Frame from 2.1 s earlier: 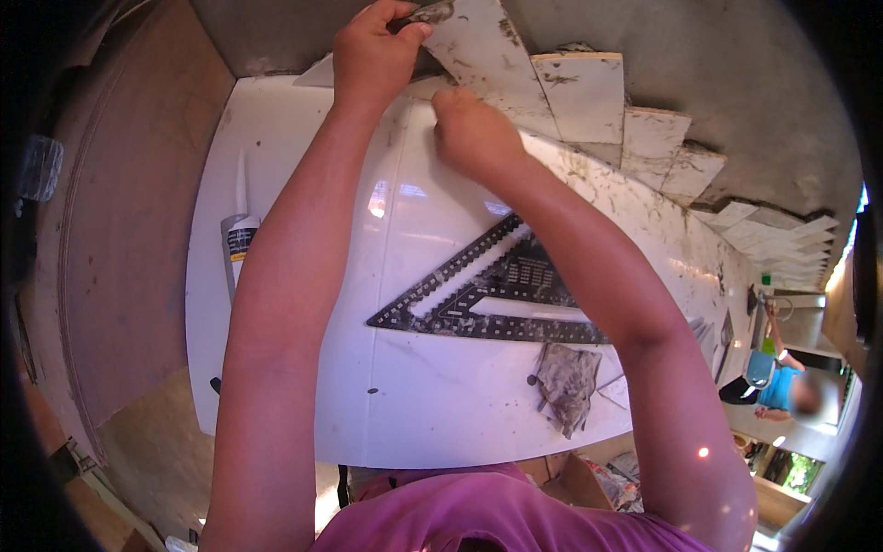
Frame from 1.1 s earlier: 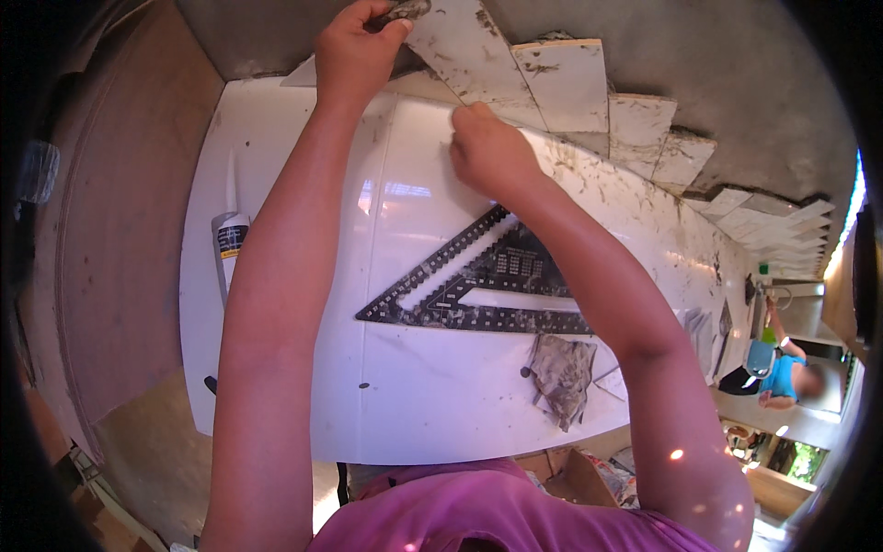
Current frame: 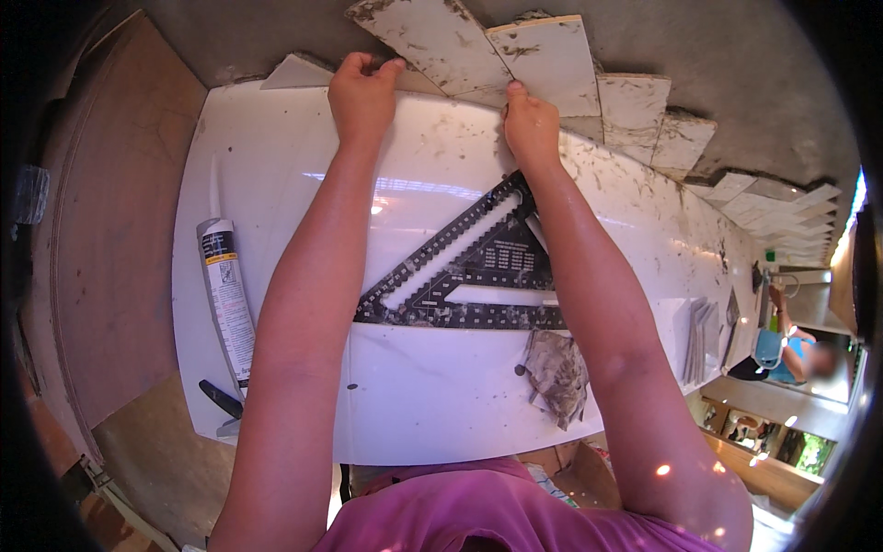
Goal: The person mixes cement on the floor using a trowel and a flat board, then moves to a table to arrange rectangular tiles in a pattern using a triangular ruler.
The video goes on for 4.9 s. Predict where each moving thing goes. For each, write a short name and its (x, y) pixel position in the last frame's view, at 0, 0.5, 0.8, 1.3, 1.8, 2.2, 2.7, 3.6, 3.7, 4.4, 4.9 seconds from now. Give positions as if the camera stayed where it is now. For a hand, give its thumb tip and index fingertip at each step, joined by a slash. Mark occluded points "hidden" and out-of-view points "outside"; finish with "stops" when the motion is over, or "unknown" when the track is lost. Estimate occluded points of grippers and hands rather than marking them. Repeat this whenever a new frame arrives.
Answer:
left hand: (400, 62)/(378, 65) (405, 61)/(389, 63) (404, 61)/(386, 66) (402, 63)/(383, 65) (405, 57)/(391, 62) (402, 55)/(391, 54) (408, 58)/(392, 53) (423, 63)/(398, 67) (422, 65)/(399, 70) (405, 67)/(385, 78) (375, 129)/(364, 143)
right hand: (512, 81)/(504, 119) (511, 85)/(502, 119) (532, 108)/(529, 136) (555, 128)/(560, 156) (586, 131)/(582, 160) (590, 132)/(587, 159) (594, 132)/(592, 159) (520, 77)/(528, 112) (517, 73)/(524, 107) (557, 147)/(560, 170) (580, 302)/(594, 276)

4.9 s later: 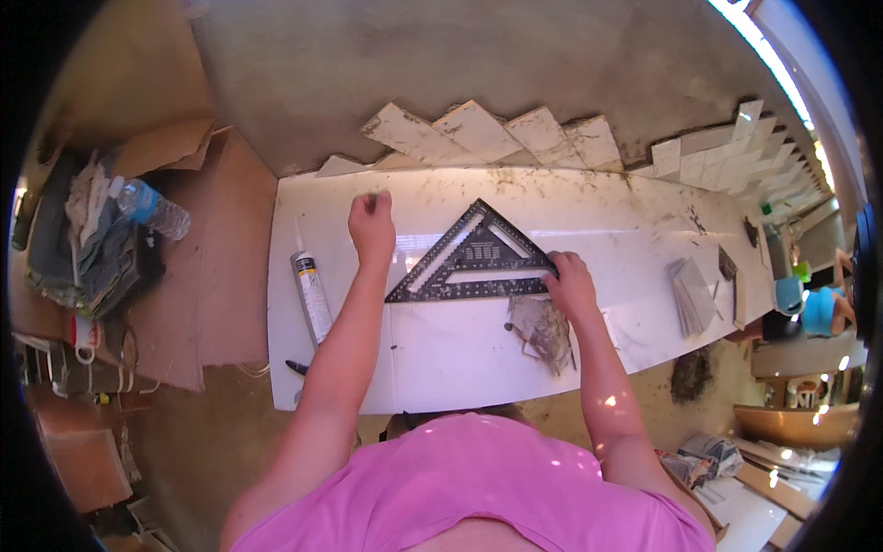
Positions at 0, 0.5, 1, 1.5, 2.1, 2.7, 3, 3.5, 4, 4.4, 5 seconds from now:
black triangular ruler: (476, 257) (473, 258) (469, 252) (448, 231) (423, 187) (411, 176) (411, 174) (403, 178) (399, 175) (407, 172) (416, 170)
small dark tile shard: hidden hidden hidden hidden (595, 247) (598, 253) (599, 254) (607, 265) (606, 264) (606, 263) (600, 256)
left hand: (387, 192)/(383, 202) (407, 292)/(411, 301) (438, 278)/(426, 292) (449, 236)/(438, 242) (418, 198)/(406, 199) (405, 187)/(392, 186) (406, 188)/(391, 188) (414, 238)/(385, 231) (414, 241)/(402, 239) (420, 238)/(406, 235) (419, 242)/(391, 239)
right hand: (548, 278)/(554, 257) (530, 267)/(533, 250) (533, 259)/(530, 254) (505, 264)/(501, 262) (590, 249)/(588, 245) (596, 256)/(595, 252) (595, 258)/(594, 254) (601, 268)/(601, 263) (602, 267)/(601, 261) (600, 266)/(600, 262) (596, 260)/(597, 257)

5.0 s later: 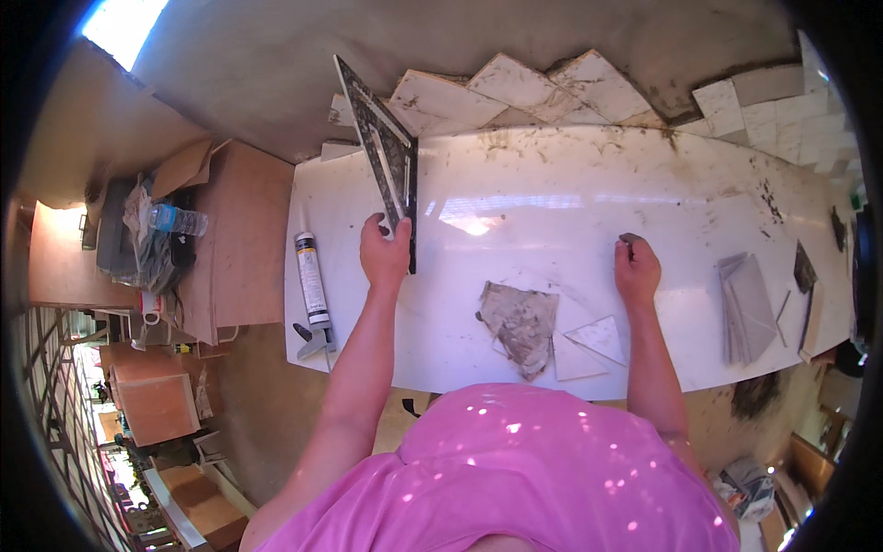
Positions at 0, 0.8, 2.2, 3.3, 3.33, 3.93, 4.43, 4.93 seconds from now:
black triangular ruler: (385, 149) (415, 222) (443, 246) stops
small dark tile shard: (628, 239) (668, 374) hidden hidden hidden hidden hidden hidden
left hand: (402, 219)/(379, 216) (425, 271)/(417, 271) (455, 414)/(448, 398) (712, 452)/(715, 441) (724, 446)/(727, 436) (802, 416)/(801, 406) (828, 377)/(827, 368) (842, 359)/(842, 351)
right hand: (621, 243)/(624, 239) (659, 375)/(661, 368) (508, 510)/(509, 511) (621, 539)/(614, 536) (626, 539)/(620, 536) (742, 479)/(736, 483) (791, 430)/(786, 437) (790, 418)/(787, 428)

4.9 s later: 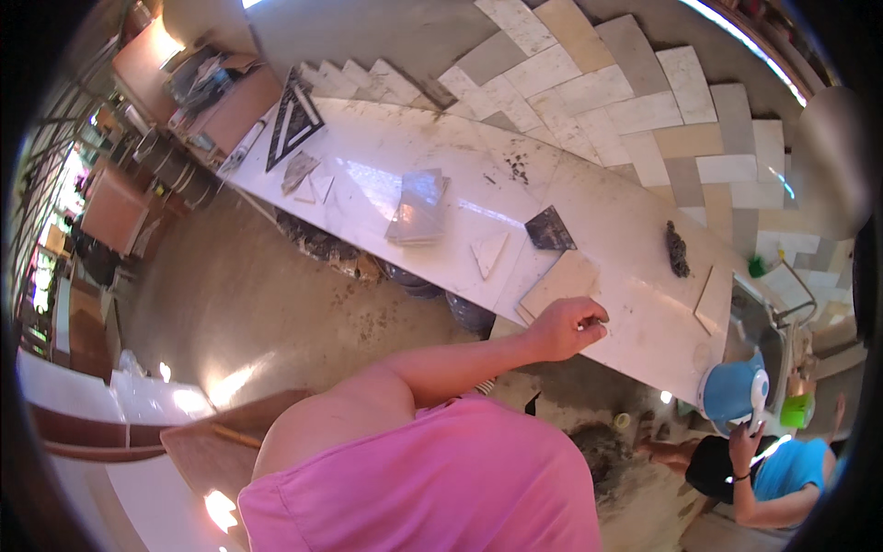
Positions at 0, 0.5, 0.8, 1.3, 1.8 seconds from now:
left hand: (599, 331)/(599, 320) (578, 341)/(575, 328) (589, 347)/(586, 335) (624, 329)/(625, 318) (643, 317)/(640, 307)
right hand: (590, 497)/(583, 508) (623, 454)/(621, 460) (620, 470)/(615, 476) (643, 470)/(638, 470) (673, 444)/(670, 445)

